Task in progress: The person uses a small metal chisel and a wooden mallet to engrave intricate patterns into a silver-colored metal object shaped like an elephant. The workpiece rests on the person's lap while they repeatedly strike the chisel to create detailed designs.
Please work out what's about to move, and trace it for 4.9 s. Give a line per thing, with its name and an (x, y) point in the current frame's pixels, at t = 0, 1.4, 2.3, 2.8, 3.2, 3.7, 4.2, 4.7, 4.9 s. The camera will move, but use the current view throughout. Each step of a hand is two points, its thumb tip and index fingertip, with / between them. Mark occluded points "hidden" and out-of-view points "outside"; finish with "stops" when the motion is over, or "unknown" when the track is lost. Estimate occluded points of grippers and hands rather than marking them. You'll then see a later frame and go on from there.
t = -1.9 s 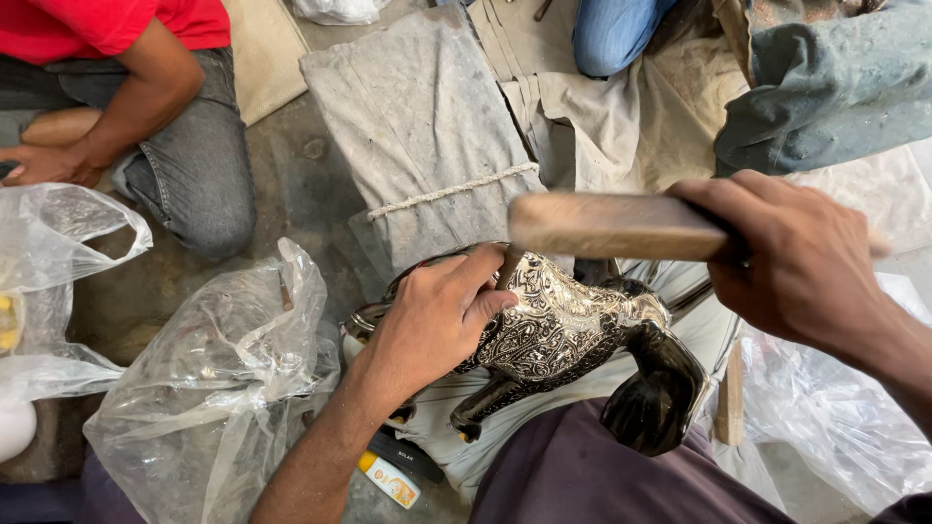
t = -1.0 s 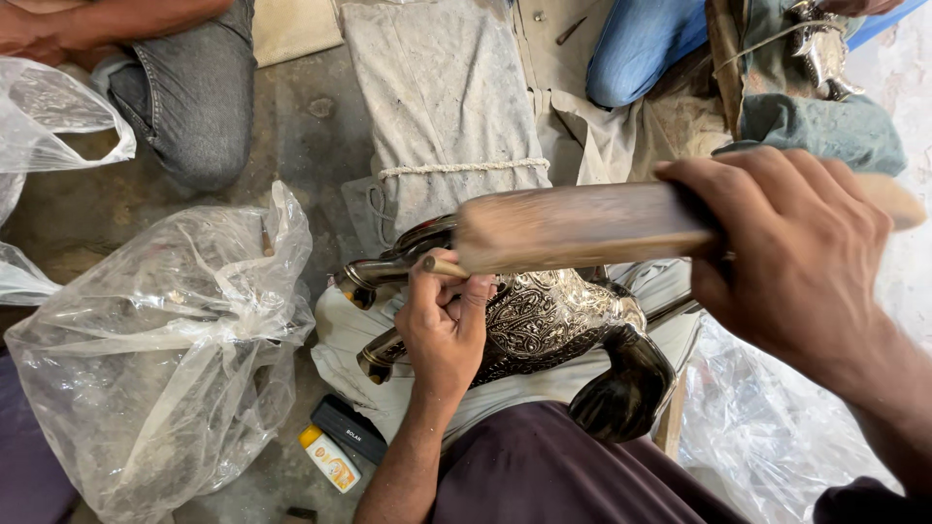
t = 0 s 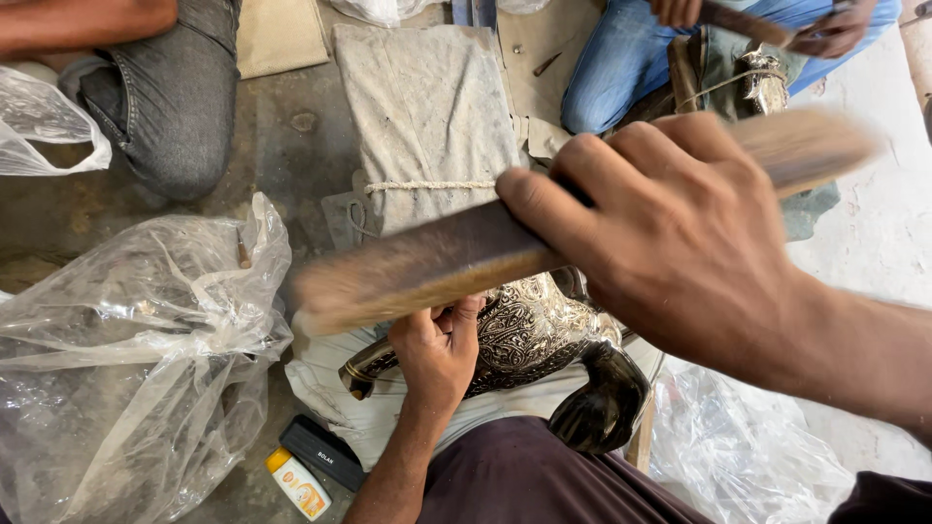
long wooden mallet: (585, 218) (560, 233) (627, 208) (539, 223) (619, 208) (659, 193) (637, 215) (659, 201) (562, 228)
left hand: (476, 290)/(463, 285) (478, 298)/(463, 284) (481, 292)/(469, 290) (484, 290)/(468, 285) (485, 299)/(478, 290) (490, 299)/(477, 296) (490, 300)/(476, 301) (495, 305)/(487, 296) (492, 298)/(482, 291)
right hand: (558, 221)/(527, 181) (574, 210)/(542, 188) (580, 210)/(576, 183) (551, 185)/(525, 149) (573, 210)/(553, 187) (585, 192)/(560, 167) (590, 235)/(578, 194) (591, 211)/(588, 183) (575, 198)/(558, 156)

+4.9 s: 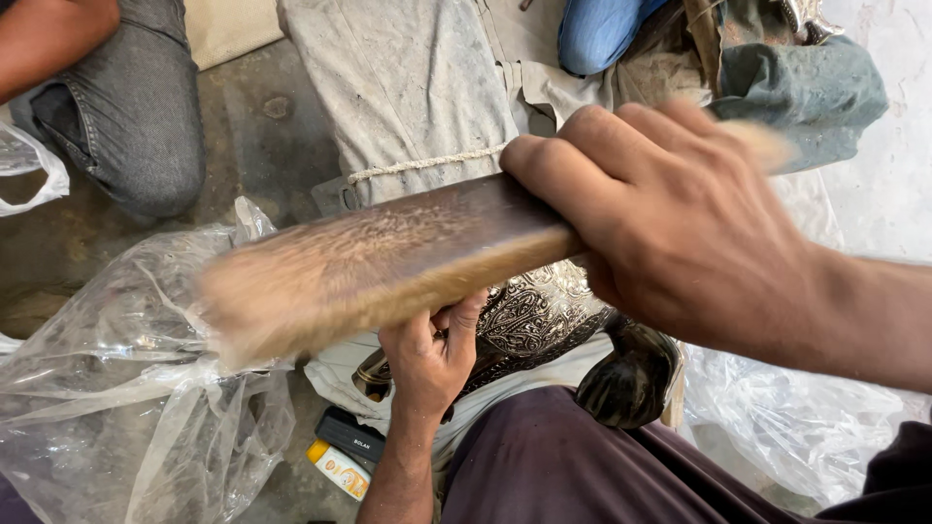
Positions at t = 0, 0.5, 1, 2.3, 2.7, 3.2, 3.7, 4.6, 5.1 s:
long wooden mallet: (527, 229) (598, 224) (677, 249) (673, 334) (664, 332) (630, 194) (519, 205) (593, 189) (660, 148)
small metal chisel: hidden hidden (320, 372) (435, 384) (434, 315) (446, 285) (445, 276) hidden hidden
left hand: (479, 293)/(468, 287) (471, 303)/(461, 299) (354, 359)/(311, 357) (455, 383)/(427, 369) (465, 313)/(417, 285) (473, 279)/(441, 265) (469, 271)/(447, 263) (471, 274)/(462, 266) (473, 278)/(464, 267)
right hand: (539, 191)/(510, 147) (569, 211)/(552, 166) (672, 255)/(658, 223) (647, 365)/(653, 320) (651, 369)/(653, 315) (644, 200)/(598, 139) (571, 191)/(468, 152) (579, 189)/(495, 149) (585, 187)/(502, 161)

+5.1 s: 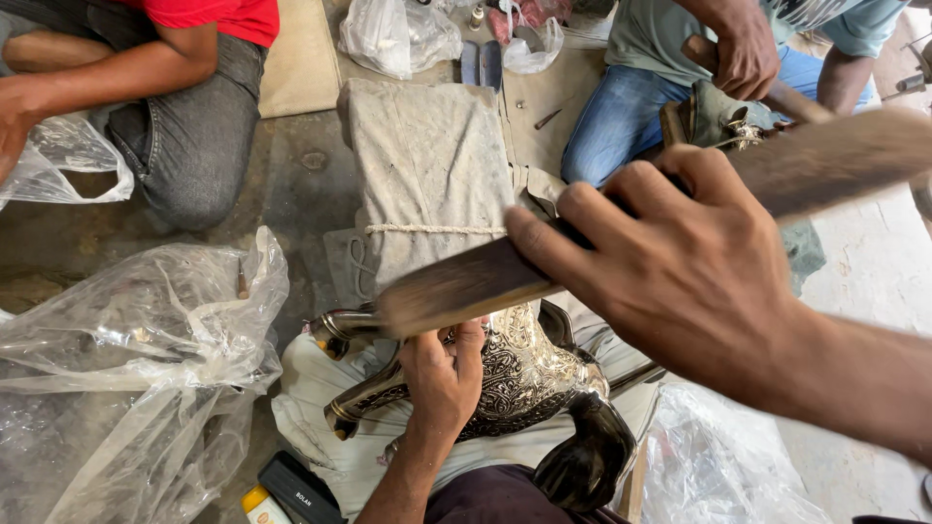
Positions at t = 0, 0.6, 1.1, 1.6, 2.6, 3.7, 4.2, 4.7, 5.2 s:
long wooden mallet: (655, 221) (643, 221) (610, 231) (649, 210) (564, 228) (581, 228) (574, 222) (562, 219) (517, 242)
left hand: (472, 317)/(464, 307) (473, 319)/(466, 313) (474, 321)/(474, 314) (458, 318)/(451, 312) (474, 319)/(469, 312) (467, 320)/(467, 320) (466, 318)/(467, 314) (466, 319)/(463, 326) (462, 320)/(459, 313)
right hand: (590, 245)/(529, 209) (579, 239)/(521, 207) (560, 234)/(513, 205) (564, 234)/(527, 204) (523, 230)/(498, 220) (529, 228)/(515, 216) (519, 224)/(502, 214) (522, 216)/(504, 206) (513, 234)/(499, 213)

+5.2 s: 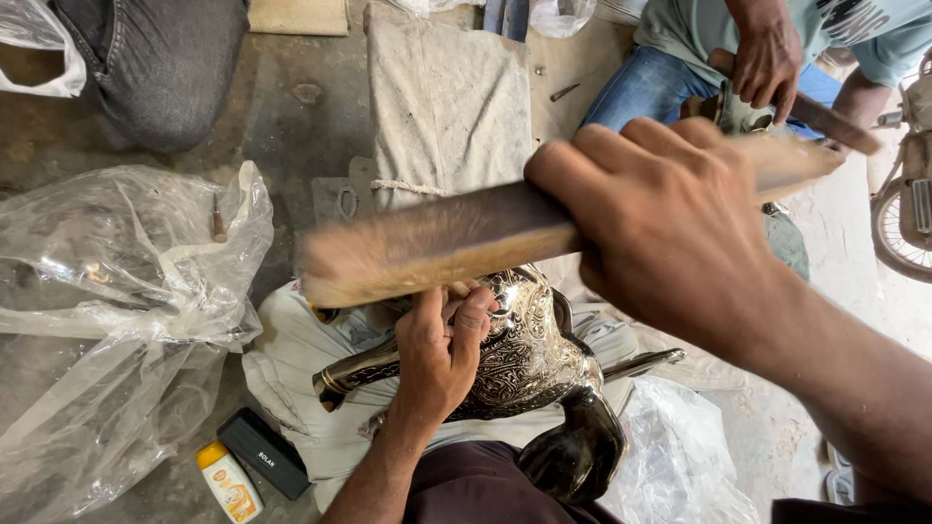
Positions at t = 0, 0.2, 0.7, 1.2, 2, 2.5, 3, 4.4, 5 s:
long wooden mallet: (575, 218) (620, 212) (594, 209) (554, 249) (574, 242) (650, 256) (720, 301) (737, 248) (651, 266)
small metal chisel: (466, 291) (466, 292) (458, 290) hidden hidden (447, 312) (461, 306) hidden hidden
left hand: (484, 292)/(478, 284) (483, 292)/(475, 299) (473, 295)/(457, 276) (489, 302)/(479, 287) (491, 304)/(487, 293) (440, 299)/(431, 281) (485, 305)/(455, 275) (507, 303)/(490, 275) (503, 306)/(494, 286)
right hand: (572, 209)/(561, 182) (574, 200)/(562, 185) (627, 227)/(635, 186) (585, 232)/(570, 204) (573, 227)/(570, 201) (669, 258)/(655, 205) (743, 346)/(724, 257) (690, 244)/(638, 198) (692, 268)/(628, 223)

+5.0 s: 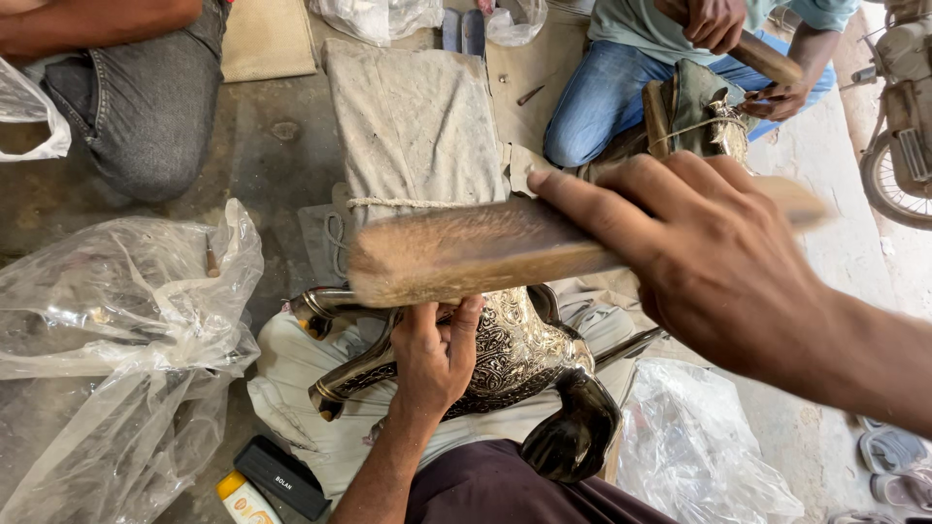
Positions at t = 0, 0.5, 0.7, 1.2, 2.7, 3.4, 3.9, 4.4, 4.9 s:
long wooden mallet: (590, 240) (604, 256) (602, 253) (683, 235) (569, 291) (599, 289) (631, 289) (556, 280) (634, 262)
left hand: (473, 302)/(463, 284) (480, 306)/(470, 300) (475, 308)/(471, 298) (466, 304)/(453, 274) (472, 322)/(466, 315) (470, 320)/(470, 304) (442, 346)/(416, 322) (468, 343)/(464, 321) (465, 333)/(463, 321)
right hand: (629, 237)/(560, 203) (625, 226)/(571, 187) (642, 245)/(584, 211) (667, 245)/(599, 211) (606, 264)/(575, 229) (601, 267)/(583, 222) (647, 278)/(602, 232) (588, 261)/(571, 231) (567, 259)/(572, 237)

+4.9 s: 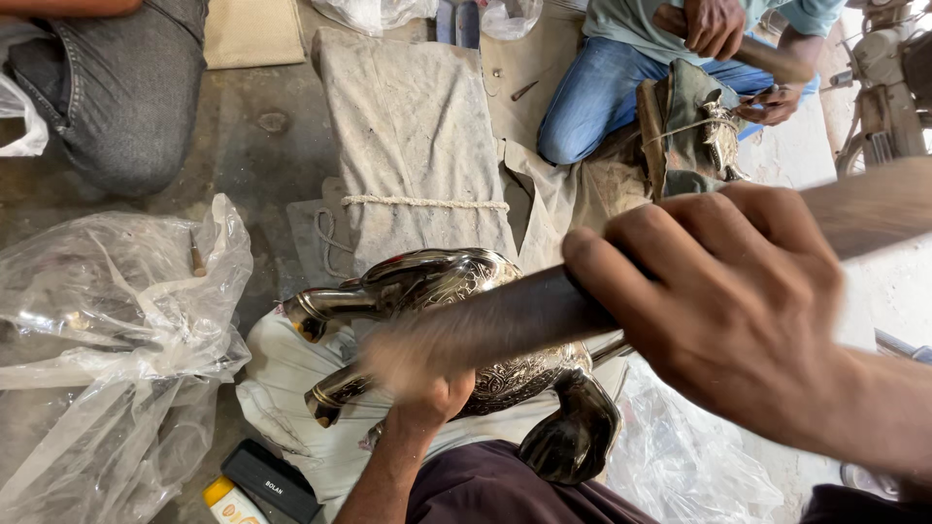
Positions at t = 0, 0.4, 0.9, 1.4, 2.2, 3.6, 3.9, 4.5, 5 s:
long wooden mallet: (655, 274) (603, 314) (658, 294) (679, 280) (598, 355) (581, 224) (511, 250) (605, 257) (622, 243)
small metal chisel: hidden hidden hidden (326, 374) (414, 330) (447, 300) (444, 304) (436, 312) (448, 318)
left hand: (470, 336)/(468, 324) (470, 338)/(469, 329) (473, 342)/(467, 327) (348, 371)/(328, 356) (451, 340)/(416, 314) (471, 301)/(453, 307) (467, 304)/(453, 305) (468, 308)/(452, 308) (478, 324)/(465, 311)
right hand: (583, 268)/(590, 247) (606, 279)/(605, 256) (610, 278)/(613, 255) (646, 316)/(675, 294) (582, 391)/(603, 369) (557, 233)/(528, 189) (543, 214)/(522, 179) (575, 252)/(559, 211) (651, 256)/(655, 200)

